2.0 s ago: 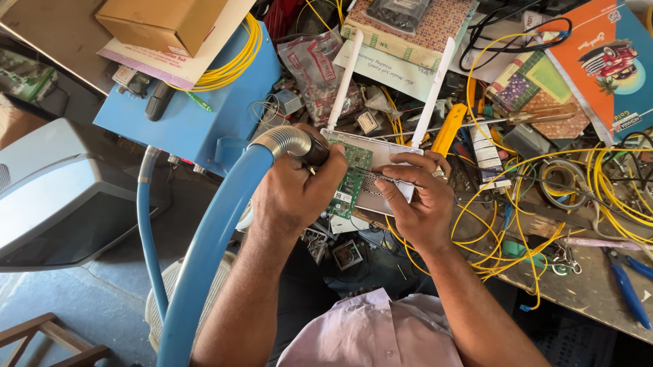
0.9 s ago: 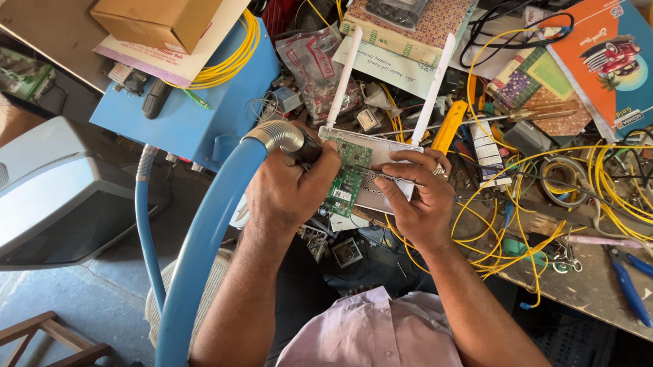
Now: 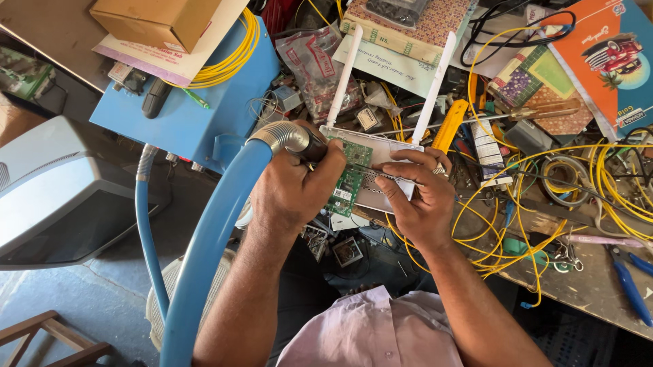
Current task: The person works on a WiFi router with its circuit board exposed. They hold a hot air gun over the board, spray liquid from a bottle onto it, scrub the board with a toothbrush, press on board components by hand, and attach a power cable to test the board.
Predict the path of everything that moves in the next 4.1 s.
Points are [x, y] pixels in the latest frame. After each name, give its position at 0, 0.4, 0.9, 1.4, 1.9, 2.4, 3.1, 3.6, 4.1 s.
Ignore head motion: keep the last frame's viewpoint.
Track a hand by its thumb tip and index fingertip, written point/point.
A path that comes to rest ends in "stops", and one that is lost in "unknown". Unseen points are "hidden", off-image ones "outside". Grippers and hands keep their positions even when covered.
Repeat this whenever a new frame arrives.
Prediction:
hot air gun with blue hose: [309, 146] [307, 150] [315, 168] [310, 177] [319, 172] [186, 192] [213, 158] [212, 189] [229, 169]
metal tweezers: [382, 173] [386, 179] [388, 197] [388, 214] [395, 202] [403, 224] [400, 231] [376, 259] [377, 243]
left hand: [337, 144]/[325, 155] [336, 152]/[325, 160] [345, 177]/[331, 186] [341, 197]/[328, 203] [351, 189]/[340, 197] [173, 275]/[177, 225] [160, 225]/[177, 232] [152, 300]/[197, 323] [150, 241]/[131, 208]
right hand: [378, 179]/[387, 170] [382, 185]/[391, 178] [383, 203]/[392, 197] [385, 221]/[394, 215] [392, 208]/[403, 203] [397, 228]/[407, 220] [388, 235]/[398, 225] [370, 262]/[382, 254] [375, 249]/[385, 240]

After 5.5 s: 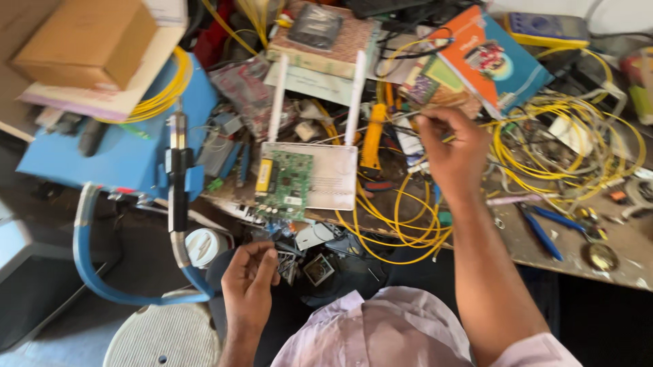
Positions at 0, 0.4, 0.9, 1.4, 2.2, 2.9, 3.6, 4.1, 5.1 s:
white WiFi router with exposed circuit board: [307, 177] [307, 177] [307, 177] [312, 177] [410, 220] [430, 209] outside outside outside
left hand: [272, 253]/[272, 247] [322, 279]/[324, 271] [253, 204]/[245, 192] [267, 188]/[264, 175] [362, 252]/[345, 225] [379, 245]/[362, 223] outside outside outside
right hand: [422, 117]/[427, 111] [420, 184]/[426, 175] [361, 211]/[367, 197] [351, 184]/[352, 166] [471, 229]/[472, 199] unknown

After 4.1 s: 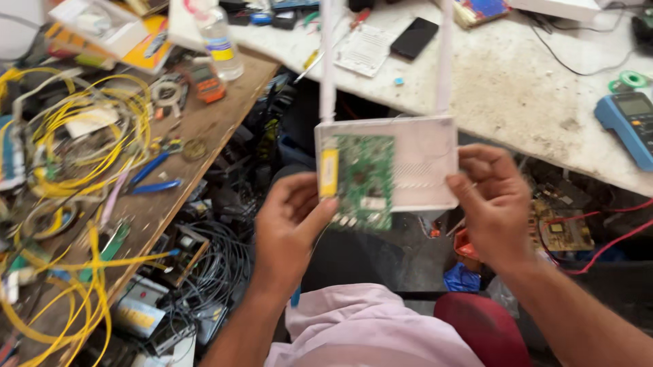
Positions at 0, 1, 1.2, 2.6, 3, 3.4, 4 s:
white WiFi router with exposed circuit board: [386, 167] [445, 53] [445, 53] [445, 53] [445, 53] [433, 56] [433, 57]
left hand: [328, 206]/[317, 182] [352, 126]/[344, 132] [306, 212]/[298, 215] [362, 182]/[358, 178] [389, 51]/[385, 42] [394, 61]/[391, 56] [394, 66]/[390, 58]
right hand: [448, 177]/[455, 152] [467, 160]/[471, 152] [425, 272]/[424, 259] [471, 204]/[465, 191] [434, 81]/[458, 48] [419, 86]/[440, 65] [417, 86]/[438, 64]

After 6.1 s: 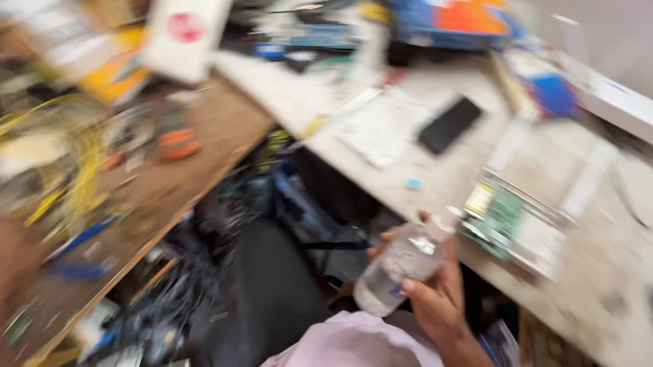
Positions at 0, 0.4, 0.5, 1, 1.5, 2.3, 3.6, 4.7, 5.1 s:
clear spray bottle: [402, 267] [545, 292] [586, 300] outside outside outside [643, 353] outside outside
white and purple toothbrush: hidden hidden hidden [596, 295] [640, 300] outside outside [624, 263] [483, 223]
right hand: [405, 283]/[424, 216] [518, 295]/[573, 223] [548, 302]/[614, 230] outside [620, 325]/outside [636, 335]/outside [639, 340]/outside outside [652, 245]/outside

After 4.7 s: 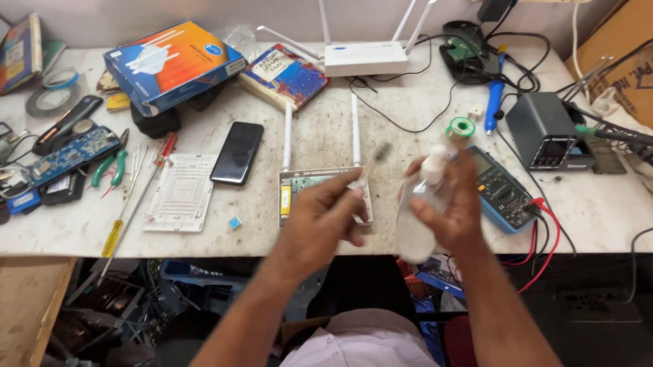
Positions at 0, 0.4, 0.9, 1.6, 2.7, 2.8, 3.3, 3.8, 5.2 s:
clear spray bottle: [424, 206] [414, 144] stops
white and purple toothbrush: [359, 182] [270, 219] [289, 224] [293, 219] [297, 216] [295, 223] [293, 217] [297, 216] [298, 223]
left hand: [354, 193]/[362, 173] [265, 224]/[265, 203] [292, 250]/[288, 231] [299, 246]/[296, 227] [303, 248]/[298, 226] [304, 250]/[298, 227] [302, 247]/[296, 222] [301, 242]/[295, 224] [302, 248]/[296, 224]
right hand: [410, 202]/[452, 137] [386, 150]/[436, 99] [326, 243]/[326, 216] [326, 235]/[324, 219] stops

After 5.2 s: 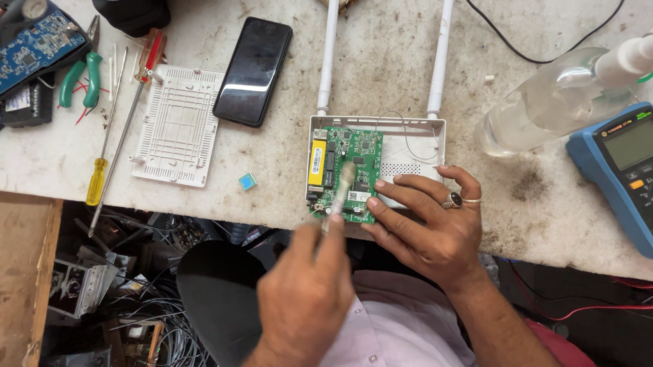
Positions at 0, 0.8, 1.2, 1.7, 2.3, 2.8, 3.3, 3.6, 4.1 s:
clear spray bottle: [556, 100] [556, 100] [556, 100] [567, 91] [455, 233] [430, 245] [431, 244] [427, 245] [605, 103]
white and purple toothbrush: [335, 211] [327, 201] [330, 205] [273, 249] [266, 266] [258, 284] [271, 283] [274, 280] [295, 259]
left hand: [336, 247]/[331, 214] [337, 241]/[334, 210] [331, 246]/[331, 216] [265, 275]/[259, 243] [252, 302]/[260, 267] [247, 314]/[253, 280] [259, 314]/[264, 276] [264, 313]/[267, 275] [287, 289]/[285, 257]
right hand: [367, 226]/[370, 206] [366, 226]/[369, 206] [366, 226]/[370, 207] [514, 110]/outside [422, 248]/[445, 130] [387, 253]/[356, 159] [386, 252]/[357, 157] [389, 249]/[362, 162] [563, 117]/outside

